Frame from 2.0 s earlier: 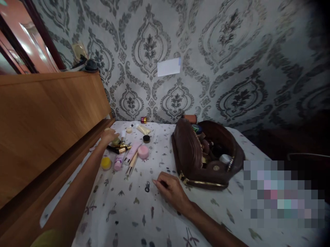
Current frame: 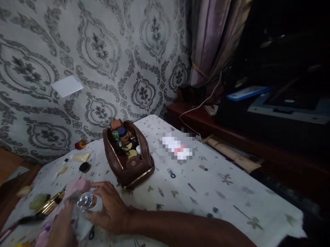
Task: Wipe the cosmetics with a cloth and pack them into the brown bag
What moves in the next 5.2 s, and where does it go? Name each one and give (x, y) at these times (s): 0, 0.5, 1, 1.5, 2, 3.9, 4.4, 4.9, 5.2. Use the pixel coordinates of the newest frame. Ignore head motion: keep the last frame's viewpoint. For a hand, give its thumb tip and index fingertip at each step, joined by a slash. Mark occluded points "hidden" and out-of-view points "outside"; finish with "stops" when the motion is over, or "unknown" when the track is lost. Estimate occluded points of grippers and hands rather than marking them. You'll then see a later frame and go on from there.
white bottle with silver cap: (89, 202) (96, 200) (90, 209) (85, 222) (83, 220) (82, 214) (72, 216) (77, 189) (114, 121)
white cloth: (81, 225) (90, 231) (84, 235) (81, 233) (72, 234) (71, 242) (65, 243) (76, 213) (82, 178)
left hand: (83, 198)/(87, 191) (84, 192)/(90, 191) (77, 205)/(83, 200) (77, 207)/(81, 203) (78, 202)/(86, 207) (80, 195)/(90, 202) (67, 200)/(80, 202) (83, 195)/(88, 196) (90, 172)/(95, 165)
right hand: (80, 221)/(86, 196) (87, 209)/(86, 194) (85, 213)/(89, 210) (79, 230)/(75, 227) (77, 228)/(74, 226) (87, 216)/(75, 210) (76, 221)/(69, 210) (88, 182)/(84, 175) (118, 115)/(118, 113)

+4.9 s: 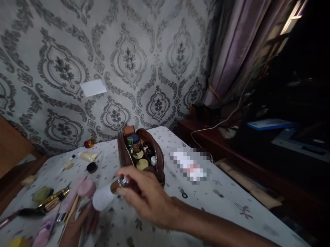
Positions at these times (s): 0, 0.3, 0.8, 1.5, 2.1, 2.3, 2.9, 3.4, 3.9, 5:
white bottle with silver cap: (109, 193) (141, 130) (130, 127) (132, 127) (135, 126) (131, 129) hidden hidden hidden hidden
white cloth: (84, 216) (98, 180) (115, 142) (121, 144) (127, 140) (125, 141) (126, 141) (127, 141) (127, 140) hidden
left hand: (94, 198)/(95, 200) (107, 175)/(110, 168) (118, 142)/(121, 139) (121, 144)/(127, 137) (132, 139)/(129, 143) (132, 139)/(127, 146) (131, 140)/(128, 144) (132, 139)/(129, 145) (131, 140)/(130, 142) unknown
right hand: (119, 188)/(114, 179) (148, 126)/(146, 122) (131, 120)/(131, 120) (132, 119)/(132, 121) (138, 117)/(137, 119) (131, 121)/(132, 124) (128, 136)/(128, 137) (129, 138)/(129, 138) (132, 134)/(128, 137) outside

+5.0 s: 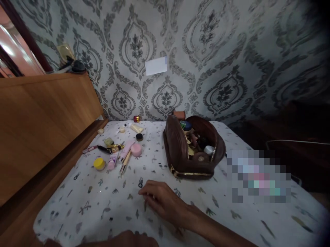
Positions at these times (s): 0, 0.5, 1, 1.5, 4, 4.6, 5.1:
gold and black cosmetic tube: (115, 149) (115, 149) (115, 149) (115, 149) (136, 171) (136, 175) (136, 175)
right hand: (146, 196)/(138, 198) (132, 182)/(128, 183) (132, 181)/(130, 183) (133, 184)/(129, 184) (145, 168)/(145, 167) (142, 169)/(141, 171) (137, 173)/(138, 174)

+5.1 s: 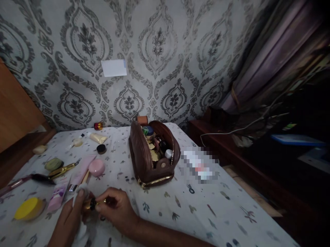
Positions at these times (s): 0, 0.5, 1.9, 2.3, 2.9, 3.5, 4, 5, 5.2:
white cloth: (81, 209) (83, 222) (85, 229) (104, 207) (115, 220) (115, 219) (117, 205) (118, 218) (141, 179)
gold and black cosmetic tube: (95, 204) (96, 201) (98, 201) (112, 217) (127, 205) (127, 205) (127, 205) (149, 193) (181, 149)
left hand: (86, 188)/(90, 203) (90, 189)/(92, 200) (89, 192)/(95, 208) (109, 183)/(117, 198) (122, 194)/(123, 207) (122, 198)/(124, 209) (122, 199)/(122, 210) (125, 181)/(127, 183) (136, 178)/(147, 164)
right hand: (93, 206)/(96, 204) (95, 202)/(97, 200) (91, 211)/(97, 206) (124, 229)/(114, 220) (130, 209)/(127, 204) (130, 209)/(126, 204) (130, 209)/(127, 202) (162, 192)/(155, 185) (196, 149)/(189, 144)

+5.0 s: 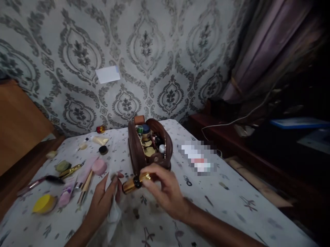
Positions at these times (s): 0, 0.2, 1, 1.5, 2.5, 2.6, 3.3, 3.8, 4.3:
white cloth: (113, 206) (133, 172) (138, 168) (141, 165) (151, 181) (150, 182) (150, 175) (143, 150) (132, 158)
gold and black cosmetic tube: (137, 182) (166, 142) hidden hidden (154, 145) (154, 147) (151, 142) (149, 137) (138, 136)
brown cosmetics bag: (150, 146) (150, 146) (150, 146) (150, 146) (149, 145) (150, 145) (146, 142) (142, 130) (142, 130)
left hand: (118, 174)/(123, 177) (128, 171)/(138, 159) (125, 166)/(148, 152) (124, 167)/(147, 152) (151, 187)/(159, 167) (152, 187)/(159, 167) (147, 179)/(157, 159) (146, 150)/(146, 140) (142, 139)/(142, 137)
right hand: (145, 179)/(141, 174) (173, 140)/(169, 136) (144, 137)/(140, 138) (145, 143)/(145, 143) (153, 145)/(153, 149) (154, 149)/(154, 152) (156, 154)/(155, 156) (145, 138)/(148, 138) (149, 139)/(147, 138)

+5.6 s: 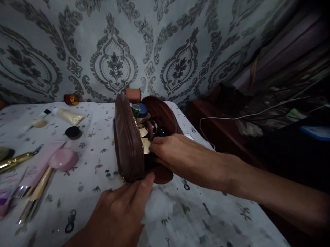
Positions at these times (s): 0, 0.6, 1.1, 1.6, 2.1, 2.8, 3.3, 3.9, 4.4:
white cloth: (157, 204) (157, 205) (159, 206) (158, 201) (156, 203) (131, 222) (69, 231) (36, 193) (4, 198)
left hand: (130, 212)/(154, 173) (129, 209)/(157, 175) (132, 200)/(155, 165) (131, 192)/(156, 164) (127, 195)/(150, 165) (114, 230)/(138, 206) (73, 201)/(77, 177) (11, 182)/(25, 193) outside/(3, 174)
right hand: (161, 156)/(162, 164) (159, 162)/(163, 167) (161, 156)/(160, 162) (163, 153)/(162, 160) (175, 144)/(159, 147) (151, 206)/(133, 178) (68, 239)/(79, 194) (45, 184)/(54, 175) (55, 170)/(61, 154)

